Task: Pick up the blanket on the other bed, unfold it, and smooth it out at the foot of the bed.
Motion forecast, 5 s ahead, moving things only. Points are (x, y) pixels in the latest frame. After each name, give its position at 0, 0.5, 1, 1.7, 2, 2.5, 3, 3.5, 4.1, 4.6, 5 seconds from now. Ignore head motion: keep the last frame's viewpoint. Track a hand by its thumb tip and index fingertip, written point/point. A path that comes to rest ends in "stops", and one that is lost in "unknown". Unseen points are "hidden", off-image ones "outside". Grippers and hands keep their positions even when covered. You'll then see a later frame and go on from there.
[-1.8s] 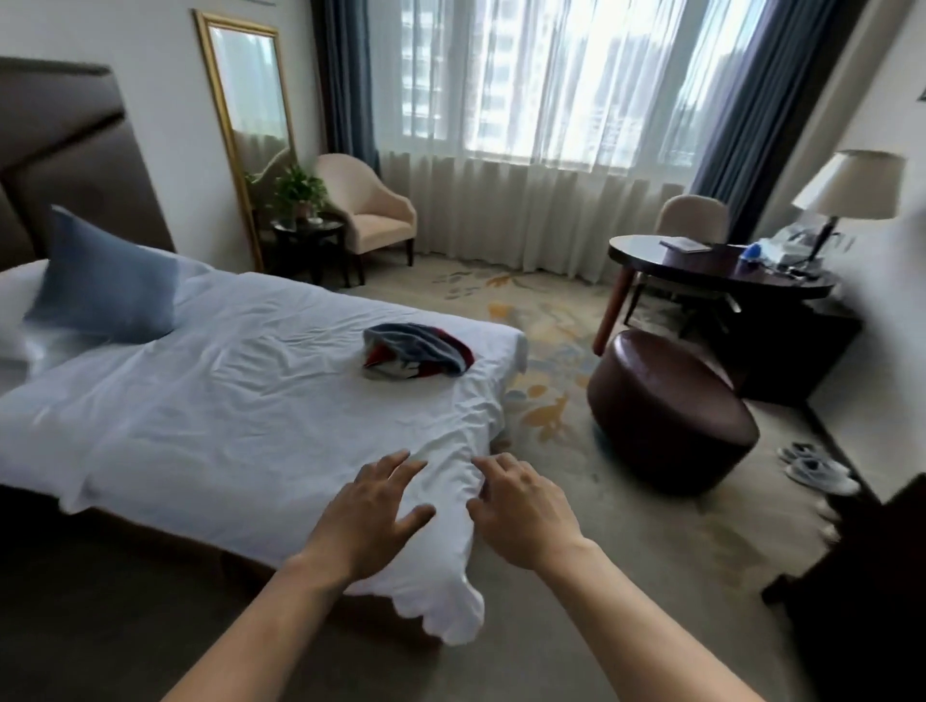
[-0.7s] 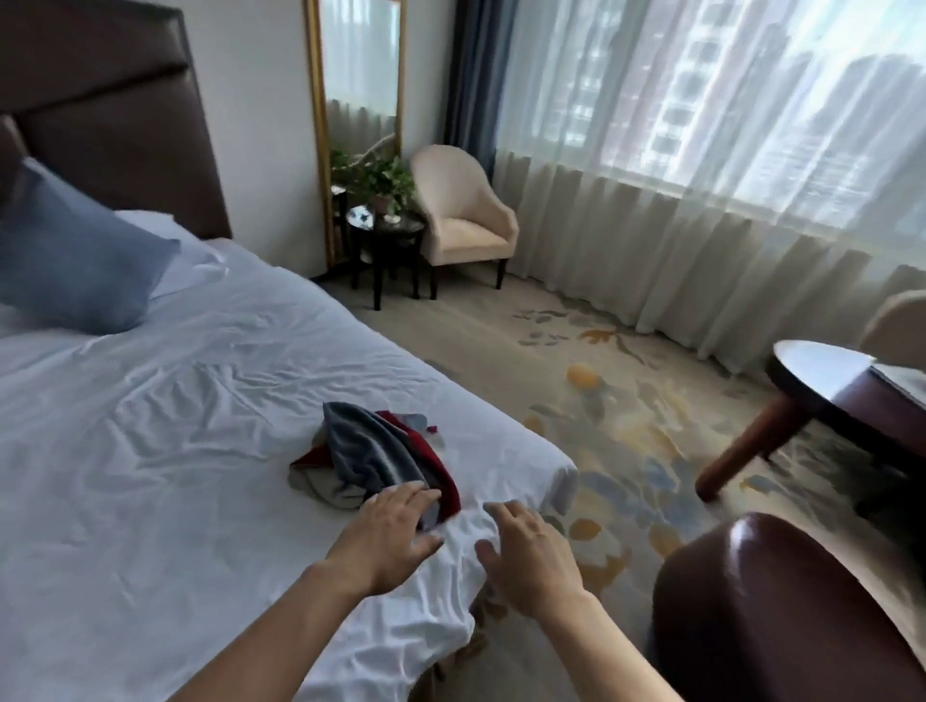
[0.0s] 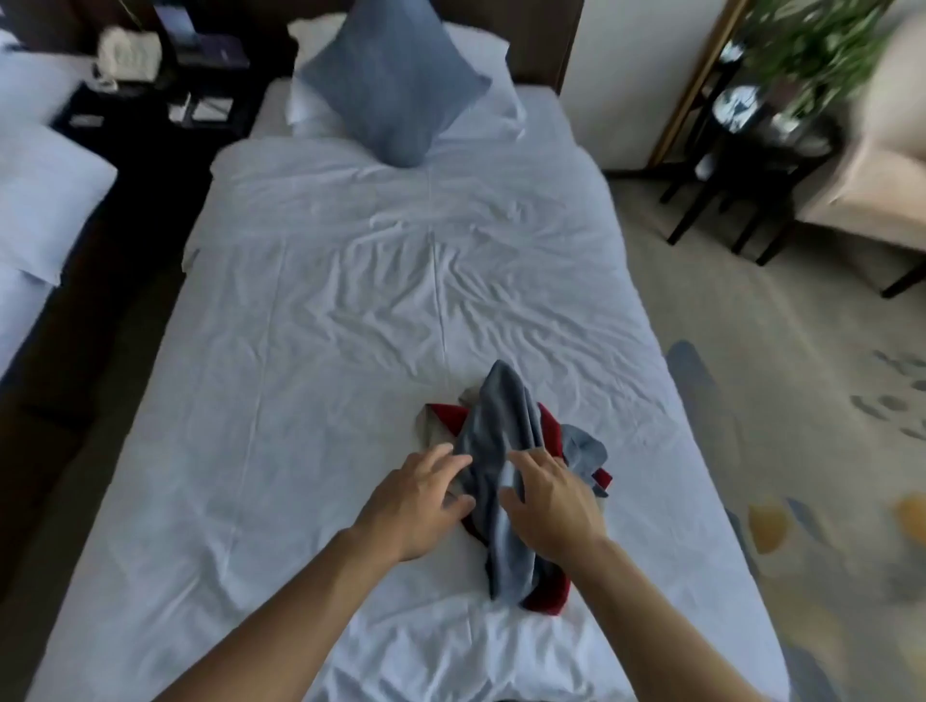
blue-gray blanket with red border: (509, 470) (523, 494) (530, 488) (485, 461) (481, 466) (478, 468) (484, 455) (484, 452) (449, 450) (446, 448) (424, 440)
left hand: (472, 493)/(467, 450) (443, 430)/(444, 407) (410, 421)/(419, 416) (330, 404)/(336, 398) (351, 425)/(345, 411) (339, 462)/(350, 462) (344, 427)/(350, 439) (340, 405)/(335, 414) (320, 401)/(321, 402) (349, 401)/(345, 409) (299, 382)/(297, 393)
right hand: (502, 483)/(507, 446) (463, 436)/(460, 417) (519, 422)/(517, 423) (387, 392)/(389, 395) (393, 388)/(390, 388) (364, 413)/(354, 406) (368, 428)/(364, 435) (367, 412)/(361, 399) (339, 390)/(322, 371) (329, 352)/(329, 351) (326, 401)/(339, 388)

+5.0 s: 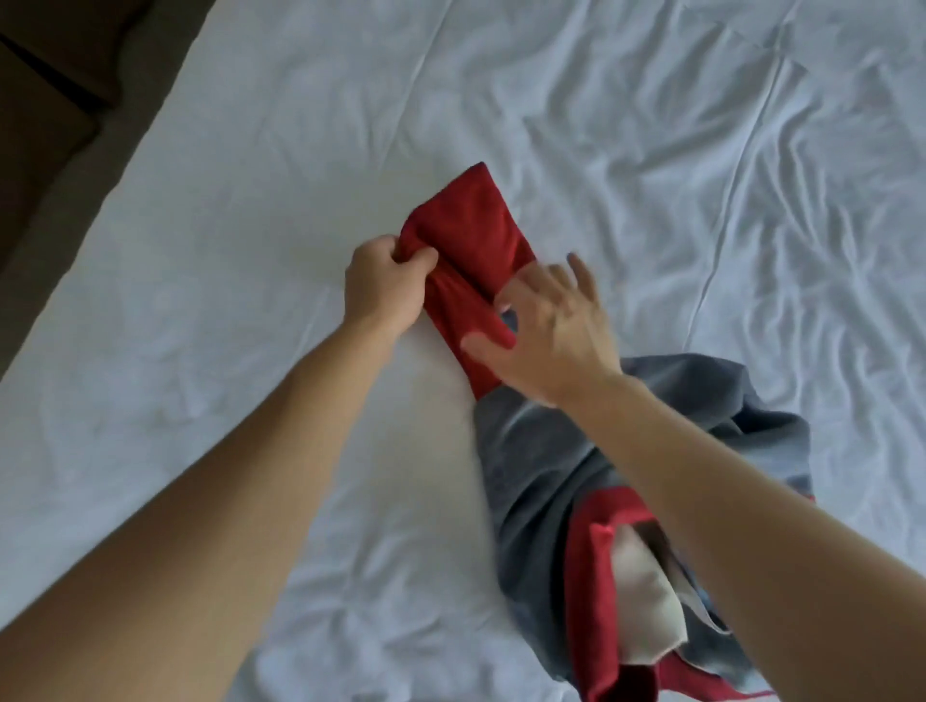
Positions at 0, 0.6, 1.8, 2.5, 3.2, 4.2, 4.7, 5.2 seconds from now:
blue-gray blanket with red border: (600, 470) (612, 467) (600, 488) (551, 481) (524, 486) (412, 400) (372, 386) (351, 357)
left hand: (434, 255)/(423, 276) (522, 336)/(519, 337) (441, 282)/(435, 301) (217, 392)/(205, 398) (394, 347)/(381, 351) (298, 200)/(293, 207) (250, 209)/(231, 234) (162, 119)/(162, 120)
right hand: (475, 331)/(503, 308) (532, 293)/(562, 316) (474, 349)/(486, 351) (481, 350)/(487, 326) (431, 324)/(438, 336) (392, 214)/(391, 216) (329, 203)/(350, 193) (280, 123)/(286, 124)

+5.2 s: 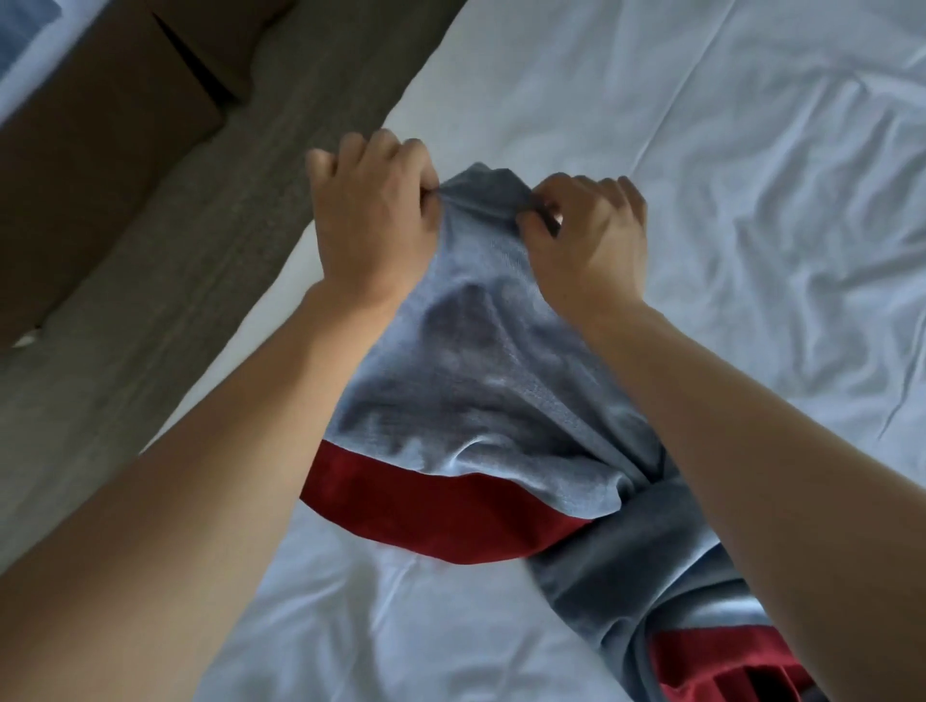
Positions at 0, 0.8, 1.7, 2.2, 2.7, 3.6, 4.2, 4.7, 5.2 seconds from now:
blue-gray blanket with red border: (572, 463) (485, 419) (441, 381) (400, 382) (346, 372) (374, 352) (412, 416) (559, 486) (665, 514)
left hand: (421, 191)/(417, 191) (313, 282)/(296, 299) (262, 408)/(254, 403) (260, 402)/(242, 406) (128, 358)/(123, 358) (160, 304)/(160, 315) (355, 273)/(351, 256) (592, 442)/(596, 425) (753, 577)/(742, 544)
right hand: (540, 214)/(535, 210) (358, 229)/(362, 232) (273, 318)/(209, 292) (261, 307)/(262, 300) (193, 269)/(188, 261) (252, 257)/(264, 255) (412, 300)/(411, 287) (658, 481)/(651, 459) (855, 633)/(834, 619)

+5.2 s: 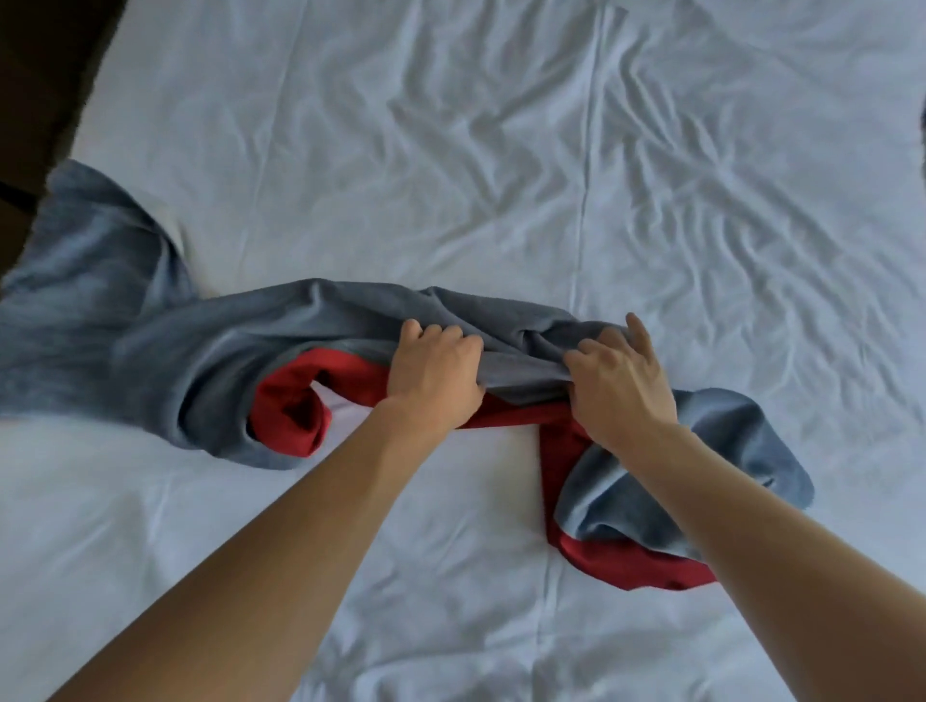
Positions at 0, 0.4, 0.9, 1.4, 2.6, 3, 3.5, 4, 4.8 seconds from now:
blue-gray blanket with red border: (391, 347) (421, 347) (463, 380) (595, 403) (790, 446) (836, 457) (797, 474) (809, 480) (877, 500)
left hand: (485, 369)/(472, 348) (524, 385)/(515, 374) (603, 431)/(603, 429) (748, 447)/(744, 442) outside outside (895, 400)/(893, 411) (913, 398)/(893, 409) outside
right hand: (586, 378)/(577, 378) (602, 396)/(598, 400) (684, 447)/(679, 456) (794, 464)/(792, 464) outside outside outside/(919, 540) outside outside

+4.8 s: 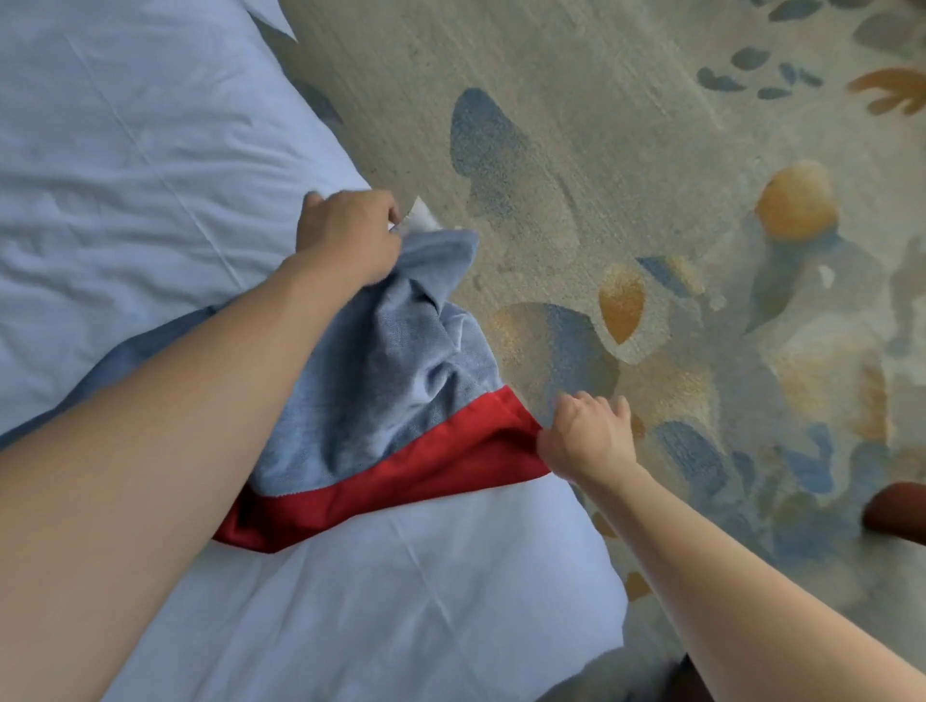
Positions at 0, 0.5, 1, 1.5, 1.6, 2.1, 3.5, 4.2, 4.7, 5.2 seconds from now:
blue-gray blanket with red border: (326, 405) (310, 407) (335, 391) (338, 380) (317, 373) (294, 375) (126, 437) outside outside outside
left hand: (391, 226)/(392, 223) (369, 307)/(342, 305) (362, 270)/(337, 276) (339, 224)/(330, 226) (315, 204)/(306, 204) (310, 194)/(304, 199) (97, 304)/(90, 304) outside outside outside
right hand: (558, 434)/(559, 433) (466, 368)/(479, 377) (520, 389)/(526, 391) (466, 357)/(478, 342) (433, 358)/(447, 346) (491, 352)/(495, 358) (173, 268)/(172, 254) outside outside outside

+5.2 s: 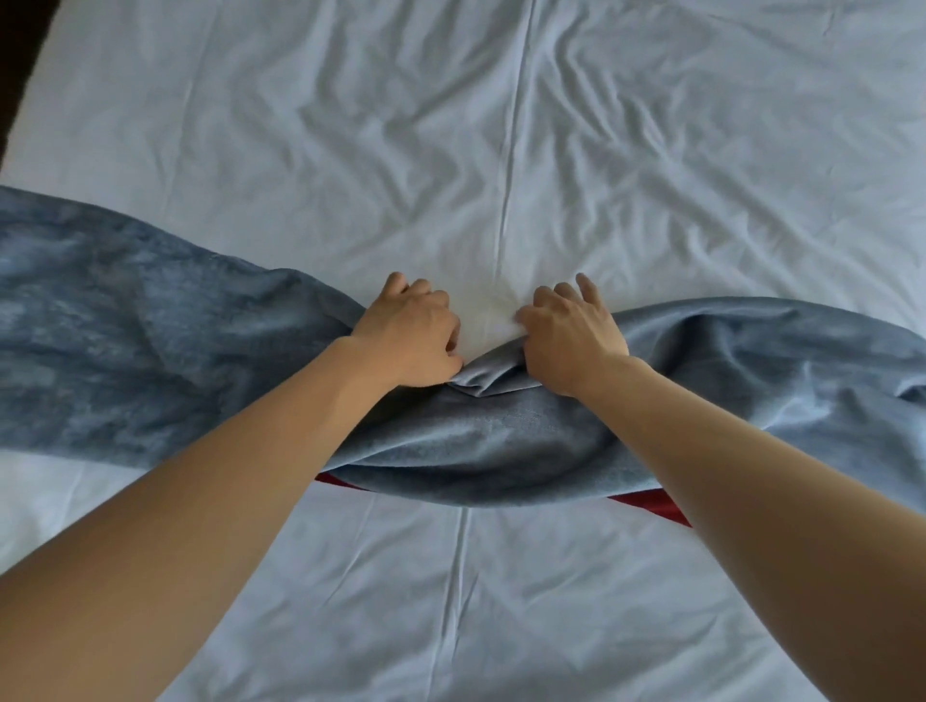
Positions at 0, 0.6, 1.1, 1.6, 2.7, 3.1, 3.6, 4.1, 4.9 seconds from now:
blue-gray blanket with red border: (470, 427) (466, 410) (459, 359) (460, 362) (532, 365) (546, 359) (355, 353) (242, 345) (212, 308)
left hand: (461, 348)/(450, 349) (445, 321)/(415, 334) (421, 223)/(399, 231) (413, 222)/(420, 238) (628, 229)/(616, 232) (619, 215)/(610, 212) (217, 226)/(239, 237) (131, 224)/(149, 221) (72, 153)/(71, 160)
right hand: (535, 335)/(525, 328) (538, 328)/(523, 312) (536, 240)/(544, 254) (530, 221)/(534, 246) (714, 261)/(708, 267) (718, 240)/(712, 225) (384, 238)/(390, 224) (249, 229)/(258, 238) (221, 165)/(226, 172)

